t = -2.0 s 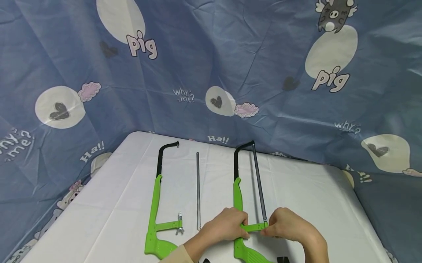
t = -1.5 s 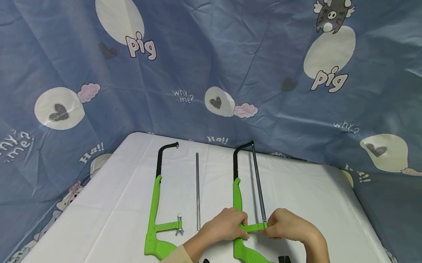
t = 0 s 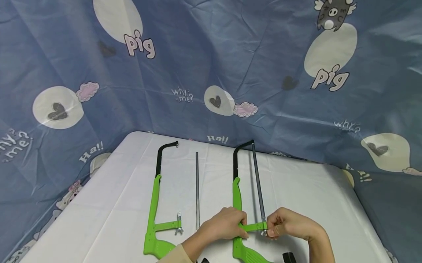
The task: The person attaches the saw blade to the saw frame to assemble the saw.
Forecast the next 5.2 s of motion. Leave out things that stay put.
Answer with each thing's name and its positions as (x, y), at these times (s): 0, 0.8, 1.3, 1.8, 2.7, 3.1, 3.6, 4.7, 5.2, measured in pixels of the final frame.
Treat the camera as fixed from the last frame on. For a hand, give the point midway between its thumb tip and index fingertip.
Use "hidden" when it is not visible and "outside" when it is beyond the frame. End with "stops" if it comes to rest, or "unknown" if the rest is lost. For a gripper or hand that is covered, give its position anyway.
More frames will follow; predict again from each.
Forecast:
right hand: (268, 235) (267, 235) (263, 235) (257, 236) (260, 234) (260, 234) (257, 233) stops

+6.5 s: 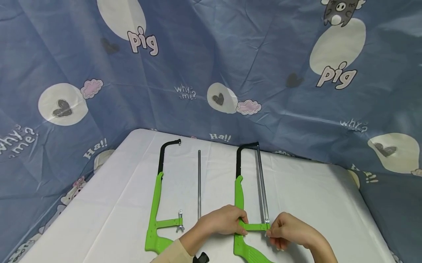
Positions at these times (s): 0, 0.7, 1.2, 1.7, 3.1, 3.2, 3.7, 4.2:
left hand: (242, 231) (241, 231) (241, 232) (241, 225) (195, 184) (190, 183) (180, 179) (174, 179)
right hand: (267, 239) (265, 241) (266, 235) (261, 223) (235, 209) (232, 209) (220, 205) (213, 205)

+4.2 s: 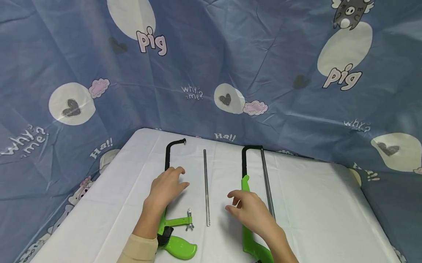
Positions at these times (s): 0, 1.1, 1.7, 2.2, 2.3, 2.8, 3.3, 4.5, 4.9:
green hacksaw frame: (163, 213) (163, 213) (163, 213) (165, 198) (165, 198) (164, 195) stops
left hand: (182, 178) (170, 182) (169, 186) (168, 190) stops
right hand: (222, 203) (207, 209) (202, 216) (206, 221) (208, 221) (215, 220) (213, 221) (201, 220) (202, 220)

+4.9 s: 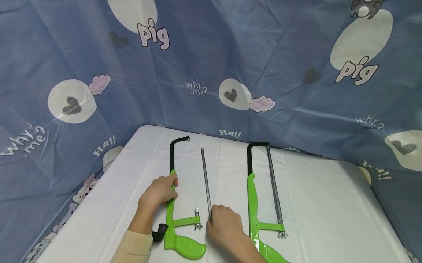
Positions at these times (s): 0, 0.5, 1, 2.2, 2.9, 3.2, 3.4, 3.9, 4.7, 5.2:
thin gray saw blade: (207, 185) (202, 185) (193, 190) (194, 192) (194, 193) (195, 192) (196, 192) (197, 191) stops
right hand: (207, 220) (214, 222) (213, 221) (216, 224) (217, 225) (216, 228) (217, 228) (212, 224) (214, 226) (213, 223)

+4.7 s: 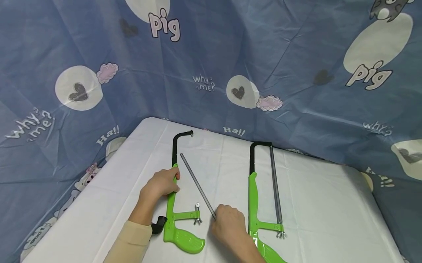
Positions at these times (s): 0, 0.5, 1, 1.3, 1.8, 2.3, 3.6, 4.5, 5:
thin gray saw blade: (199, 187) (201, 185) (200, 184) (200, 184) (201, 173) (201, 175) (198, 171) stops
right hand: (215, 223) (214, 219) (215, 218) (213, 215) (208, 205) (204, 201) (198, 194) stops

